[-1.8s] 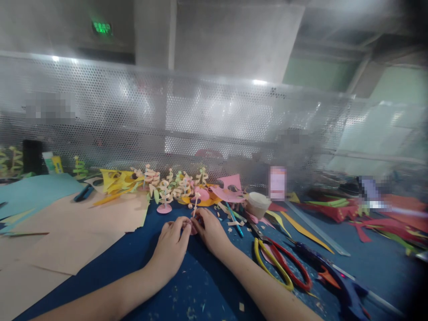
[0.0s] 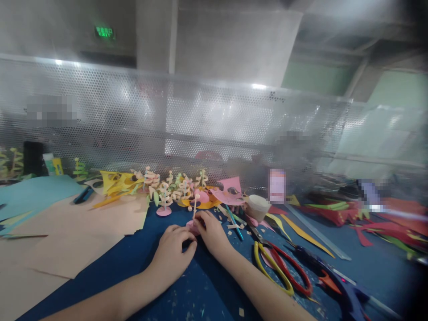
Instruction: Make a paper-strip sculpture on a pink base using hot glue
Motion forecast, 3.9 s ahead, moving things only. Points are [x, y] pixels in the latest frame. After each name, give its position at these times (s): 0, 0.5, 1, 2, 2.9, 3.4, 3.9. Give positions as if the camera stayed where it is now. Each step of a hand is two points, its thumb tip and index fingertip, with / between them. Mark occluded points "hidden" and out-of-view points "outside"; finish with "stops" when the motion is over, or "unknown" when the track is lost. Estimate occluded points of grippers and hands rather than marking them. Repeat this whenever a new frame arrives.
pink round base with upright stick: [191, 224] [192, 225] [192, 224] [192, 224] [192, 224] [191, 223] [189, 215]
left hand: [193, 242]/[199, 244] [193, 242]/[200, 245] [193, 243]/[199, 245] [191, 243]/[196, 241] [193, 244]/[199, 236] [194, 247]/[197, 235] [193, 232]/[193, 222]

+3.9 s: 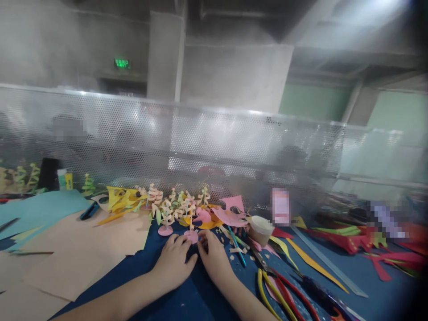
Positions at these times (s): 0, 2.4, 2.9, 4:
narrow peach paper piece: [76, 270] [145, 265] [168, 264] [171, 259]
left hand: [194, 254]/[195, 243] [159, 226]/[160, 238] [167, 243]/[175, 246] [165, 246]/[172, 240]
right hand: [203, 242]/[197, 238] [195, 235]/[189, 248] [180, 252]/[182, 260] [183, 273]/[171, 261]

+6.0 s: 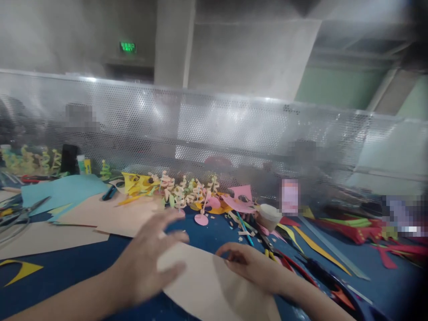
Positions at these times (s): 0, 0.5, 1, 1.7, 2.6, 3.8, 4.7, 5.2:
wide peach paper sheet: [211, 285] [189, 283] [195, 276] [201, 273] [202, 272] [205, 270] [203, 273] [198, 268]
left hand: [178, 256]/[187, 240] [201, 319]/[196, 316] [199, 318]/[210, 317] [201, 312]/[214, 316] unknown
right hand: [227, 265]/[216, 259] [223, 317]/[223, 303] outside [252, 317]/outside [264, 318]/outside outside/[266, 305] [242, 319]/[227, 319] [231, 315]/[214, 315]

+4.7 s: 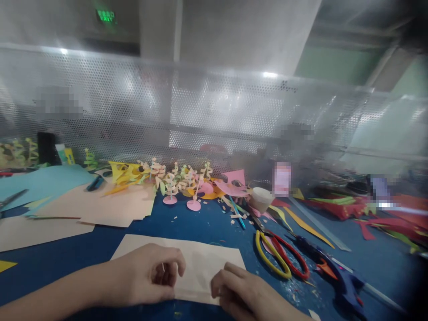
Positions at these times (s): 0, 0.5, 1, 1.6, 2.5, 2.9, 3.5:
left hand: [173, 300]/[180, 286] [163, 293]/[170, 279] [161, 290]/[183, 304] [152, 292]/[158, 298] [124, 288]/[128, 286] [112, 285]/[119, 286] [99, 286]/[106, 286]
right hand: [231, 301]/[216, 303] [219, 299]/[202, 301] [210, 317]/[191, 296] outside/[183, 301] outside/[155, 299] [161, 319]/[146, 297] [137, 311]/[130, 297]

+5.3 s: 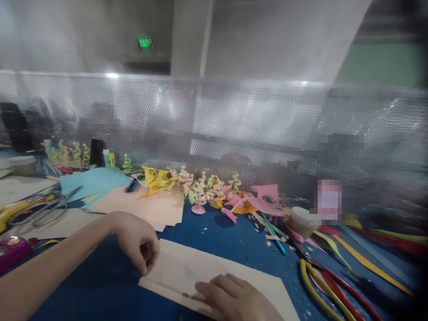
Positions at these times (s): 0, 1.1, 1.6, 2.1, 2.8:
wide peach paper sheet: [214, 281] [226, 249] [229, 256] [220, 249] [214, 242]
left hand: [143, 276]/[146, 279] [216, 261]/[218, 232] unknown

